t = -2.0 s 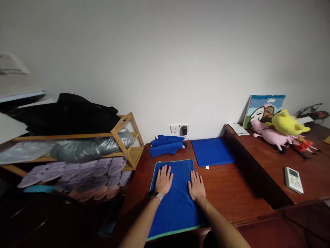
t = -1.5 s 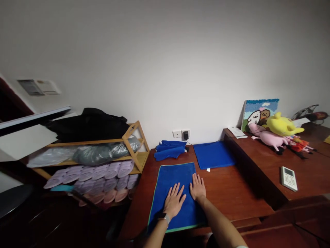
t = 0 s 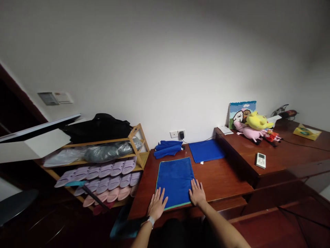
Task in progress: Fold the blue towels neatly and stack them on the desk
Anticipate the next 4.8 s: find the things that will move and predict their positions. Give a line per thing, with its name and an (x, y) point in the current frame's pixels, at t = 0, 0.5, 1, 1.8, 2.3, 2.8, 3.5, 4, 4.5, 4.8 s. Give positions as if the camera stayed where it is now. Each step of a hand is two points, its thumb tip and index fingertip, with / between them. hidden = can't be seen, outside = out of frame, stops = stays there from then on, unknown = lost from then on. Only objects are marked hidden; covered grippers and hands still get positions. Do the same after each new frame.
right hand: (190, 190)/(191, 181) (189, 184)/(191, 177) (189, 185)/(191, 178) (188, 180)/(189, 173) (187, 178)/(189, 171) (189, 194)/(191, 185) (201, 216)/(193, 200) (200, 213)/(193, 200) (192, 171)/(189, 170) (190, 159)/(186, 157)

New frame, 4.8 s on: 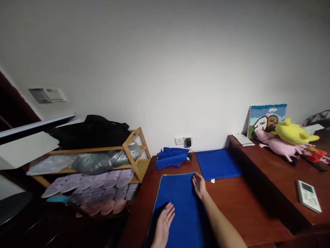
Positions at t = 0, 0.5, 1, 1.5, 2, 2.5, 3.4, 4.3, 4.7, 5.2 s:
left hand: (166, 211)/(172, 205) (176, 190)/(181, 184) (179, 174)/(184, 172) (157, 173)/(163, 172) (181, 196)/(182, 189) (188, 193)/(186, 184) (169, 193)/(167, 187) (167, 209)/(163, 200) (166, 209)/(161, 199) (198, 212)/(195, 199)
right hand: (198, 174)/(193, 171) (193, 176)/(193, 171) (194, 179)/(193, 172) (193, 178)/(193, 172) (192, 187)/(194, 178) (193, 190)/(196, 182) (195, 198)/(197, 187) (195, 198)/(197, 188) (198, 212)/(201, 199) (199, 214)/(199, 200)

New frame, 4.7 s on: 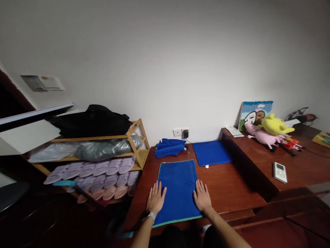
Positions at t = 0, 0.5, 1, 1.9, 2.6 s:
left hand: (167, 189)/(162, 182) (194, 190)/(191, 180) (172, 202)/(167, 191) (197, 211)/(195, 197) (159, 223)/(154, 209)
right hand: (194, 190)/(196, 181) (194, 192)/(194, 182) (194, 191)/(196, 182) (194, 205)/(195, 193) (197, 225)/(199, 207)

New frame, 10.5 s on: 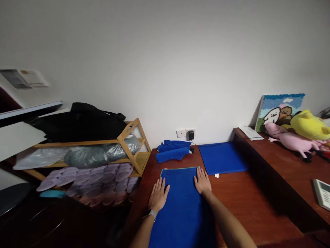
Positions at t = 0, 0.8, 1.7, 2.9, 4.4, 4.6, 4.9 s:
blue towel with white tag: (222, 158) (222, 158) (222, 158) (222, 158) (227, 162) (233, 177) (240, 197)
left hand: (168, 187)/(164, 179) (183, 176)/(181, 169) (158, 210)/(157, 195) outside/(163, 235) unknown
right hand: (195, 177)/(198, 169) (196, 176)/(197, 168) (196, 177)/(198, 169) outside/(207, 240) (229, 183)/(224, 172) (234, 198)/(227, 185) (244, 220)/(233, 200)

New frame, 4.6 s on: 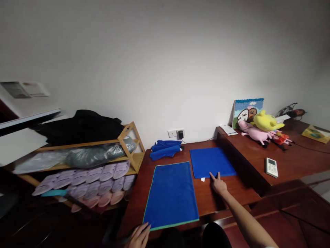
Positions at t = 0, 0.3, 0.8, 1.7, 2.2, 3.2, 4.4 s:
blue towel with green trim: (172, 192) (172, 192) (172, 192) (169, 184) (176, 199) (218, 172) (215, 174)
blue towel with white tag: (212, 163) (215, 174) (224, 190) stops
left hand: (146, 233)/(152, 225) (147, 233)/(152, 230) (147, 234)/(153, 233) (139, 216)/(143, 209) (120, 195)/(130, 184) (200, 146)/(199, 146) (206, 200)/(211, 203)
right hand: (215, 181)/(211, 172) (221, 195)/(214, 183) (210, 219)/(201, 204) (193, 195)/(191, 196) (218, 172)/(212, 166) (247, 140)/(244, 141) (248, 190)/(242, 190)

